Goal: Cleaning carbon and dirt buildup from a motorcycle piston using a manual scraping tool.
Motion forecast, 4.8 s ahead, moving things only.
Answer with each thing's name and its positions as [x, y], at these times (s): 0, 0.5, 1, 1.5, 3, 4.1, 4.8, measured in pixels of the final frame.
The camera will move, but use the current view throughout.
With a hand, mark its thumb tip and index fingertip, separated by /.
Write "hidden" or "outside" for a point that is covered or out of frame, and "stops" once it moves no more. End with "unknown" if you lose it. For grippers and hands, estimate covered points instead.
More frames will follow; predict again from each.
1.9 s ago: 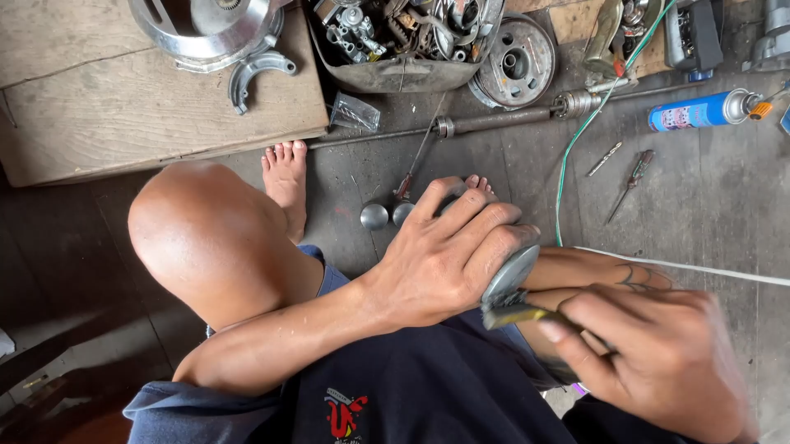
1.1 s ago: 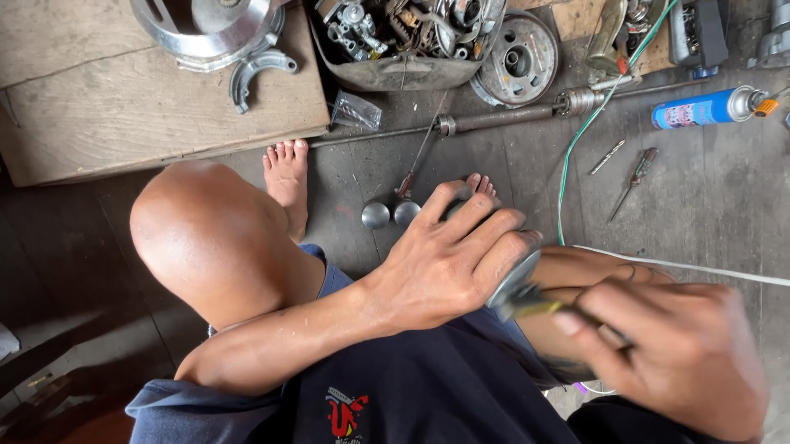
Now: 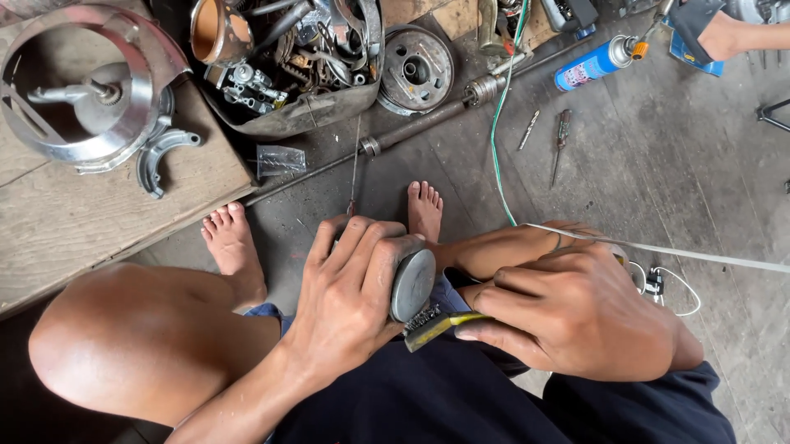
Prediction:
yellow and black wire brush: [464, 319] [471, 319] [471, 320] [474, 305] [473, 320] [470, 324] [467, 306]
left hand: [431, 277]/[412, 245] [427, 285]/[419, 252] [421, 296]/[420, 254] [442, 299]/[427, 253] [441, 292]/[429, 254] [440, 296]/[425, 255] [442, 301]/[419, 253]
right hand: [462, 328]/[473, 301] [468, 327]/[497, 309] [461, 329]/[477, 308] [469, 314]/[504, 301] [470, 328]/[484, 306] [465, 334]/[482, 310] [467, 314]/[504, 306]

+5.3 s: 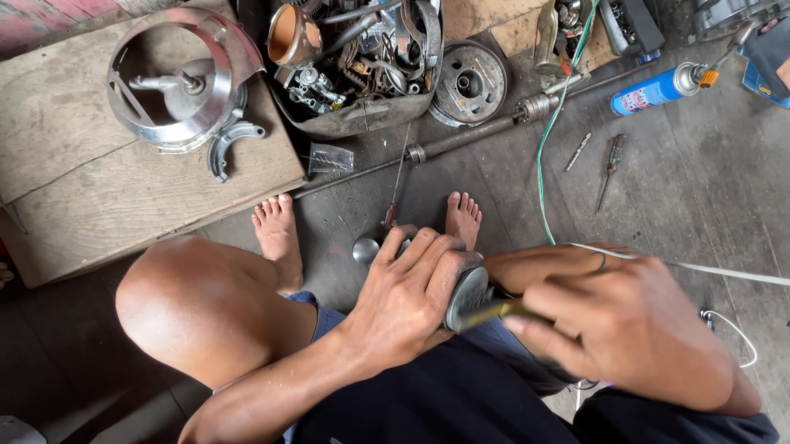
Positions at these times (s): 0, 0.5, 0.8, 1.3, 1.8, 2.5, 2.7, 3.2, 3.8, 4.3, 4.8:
silver motorcycle piston: [460, 297] [458, 298] [459, 304] [456, 309] [445, 295] [443, 300] [444, 303] [443, 299] [452, 300] stops
yellow and black wire brush: [511, 307] [506, 325] [524, 295] [542, 308] [542, 303] [548, 312] [550, 297] [535, 318] [530, 324] [545, 283] [526, 334]
left hand: [484, 297]/[470, 259] [488, 310]/[466, 262] [480, 301]/[472, 263] [491, 327]/[473, 268] [483, 341]/[460, 256] [483, 347]/[456, 259] [483, 349]/[458, 263] [484, 338]/[455, 259] [491, 340]/[465, 262] [486, 344]/[465, 261] [494, 345]/[465, 264]
right hand: [512, 317]/[552, 315] [504, 335]/[503, 319] [521, 298]/[494, 272] [544, 312]/[585, 316] [540, 312]/[575, 318] [548, 317]/[576, 323] [548, 307]/[558, 309] [526, 326]/[517, 310] [517, 328]/[523, 326] [536, 293]/[516, 273] [513, 342]/[493, 329]

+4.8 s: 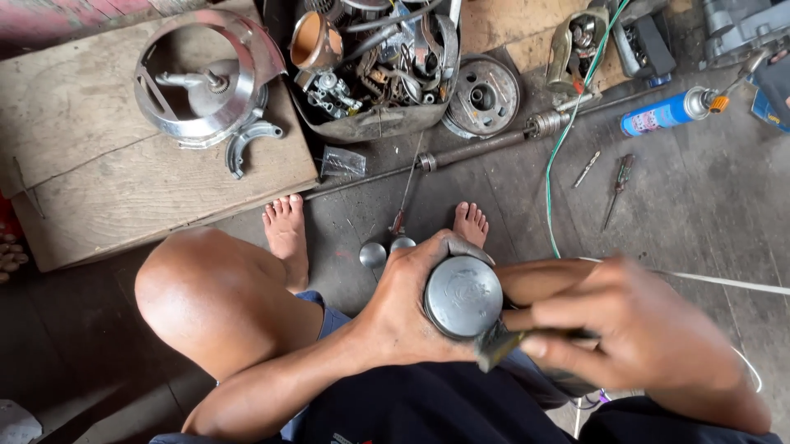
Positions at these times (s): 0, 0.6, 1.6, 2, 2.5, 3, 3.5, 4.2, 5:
silver motorcycle piston: [463, 296] [469, 308] stops
yellow and black wire brush: [536, 337] [553, 323] [547, 334] [555, 327] [545, 329] [555, 299] [554, 311] [540, 336] [545, 320]
left hand: [504, 346]/[479, 266] [489, 352]/[491, 279] [504, 350]/[487, 275] [495, 359]/[488, 274] [501, 352]/[489, 277] [494, 347]/[493, 274] [492, 347]/[488, 271] [509, 357]/[489, 284] [494, 357]/[490, 276]
right hand: [523, 344]/[502, 331] [544, 333]/[583, 333] [533, 351]/[514, 340] [547, 337]/[589, 338] [531, 341]/[511, 324] [544, 308]/[553, 311] [537, 325]/[523, 321] [528, 346]/[504, 340] [538, 335]/[571, 336]

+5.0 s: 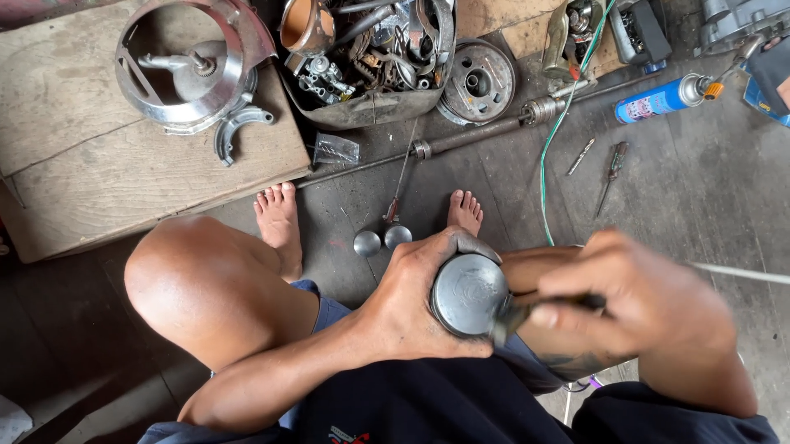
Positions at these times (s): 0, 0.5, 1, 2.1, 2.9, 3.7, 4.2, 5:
silver motorcycle piston: [469, 295] [471, 299] [468, 281] [465, 261] [451, 233] [460, 232] [472, 231] [460, 225]
yellow and black wire brush: [544, 306] [542, 316] [536, 293] [526, 293] [522, 259] [513, 258] [525, 256] [523, 250]
left hand: [493, 343]/[489, 263] [505, 352]/[491, 270] [479, 266]/[477, 239] [446, 241]/[458, 223] [472, 271]/[454, 211] [484, 267]/[446, 187] [490, 263]/[455, 182] [483, 255]/[442, 173]
right hand: [538, 321]/[569, 322] [533, 330]/[514, 325] [523, 303]/[492, 289] [520, 299]/[560, 305] [525, 267]/[560, 281] [512, 267]/[525, 273] [522, 261]/[557, 279] [520, 257]/[557, 274]

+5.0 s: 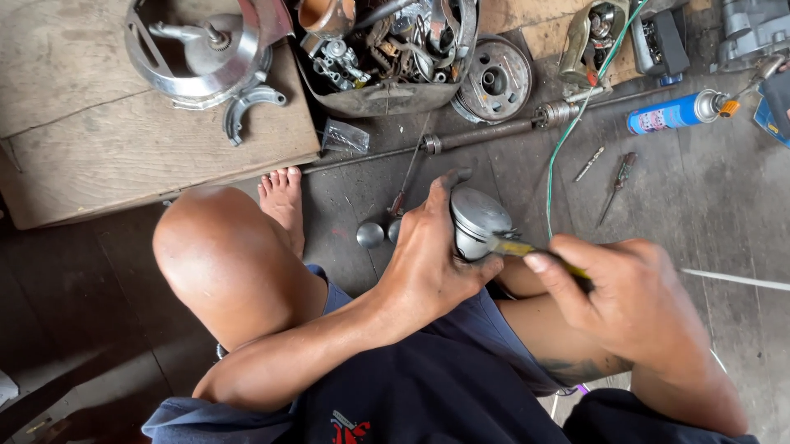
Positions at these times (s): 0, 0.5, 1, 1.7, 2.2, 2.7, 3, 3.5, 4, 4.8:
silver motorcycle piston: [478, 224] [475, 226] [490, 235] [451, 249] [459, 266] [466, 279] [466, 275] [470, 264] stops
yellow and black wire brush: [539, 255] [547, 256] [563, 262] [601, 236] [614, 212] [607, 246] [590, 258] [585, 257] [582, 258] [569, 262]
left hand: [498, 257]/[463, 170] [494, 258]/[462, 185] [510, 270]/[475, 201] [493, 292]/[474, 218] [484, 250]/[481, 185] [458, 206]/[498, 187] [472, 205]/[506, 206] [469, 205]/[490, 198] [476, 219]/[488, 192] [472, 221]/[480, 195]
right hand: [536, 262]/[572, 281] [544, 262]/[579, 282] [563, 270]/[596, 292] [621, 271]/[598, 254] [623, 233]/[609, 239] [607, 263]/[597, 256] [577, 257]/[596, 279] [569, 252]/[610, 282] [568, 258]/[600, 283] [553, 259]/[586, 288]

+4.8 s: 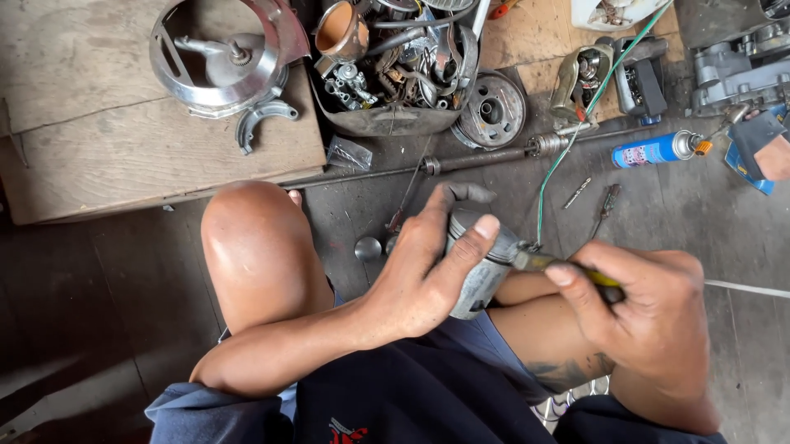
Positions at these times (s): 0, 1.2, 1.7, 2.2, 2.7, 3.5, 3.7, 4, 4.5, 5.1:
silver motorcycle piston: [481, 266] [483, 262] [489, 269] [486, 268] [504, 265] [510, 274] [508, 290] [495, 300] [487, 294] [492, 285]
yellow and black wire brush: [570, 269] [570, 258] [574, 251] [602, 262] [582, 271] [581, 274] [581, 282] [573, 292] [590, 298] [591, 288]
left hand: [487, 223]/[490, 203] [489, 217]/[485, 196] [496, 220]/[500, 198] [484, 212]/[498, 189] [511, 213]/[515, 186] [518, 223]/[504, 217] [513, 233]/[503, 234] [504, 241]/[496, 233] [498, 234]/[503, 215] [506, 222]/[528, 207]
right hand: [556, 265]/[585, 294] [554, 257]/[588, 283] [562, 245]/[593, 272] [592, 260]/[615, 289] [567, 271]/[606, 300] [570, 273]/[605, 301] [571, 286]/[605, 306] [560, 295]/[613, 323] [568, 302]/[623, 333] [579, 293]/[649, 335]

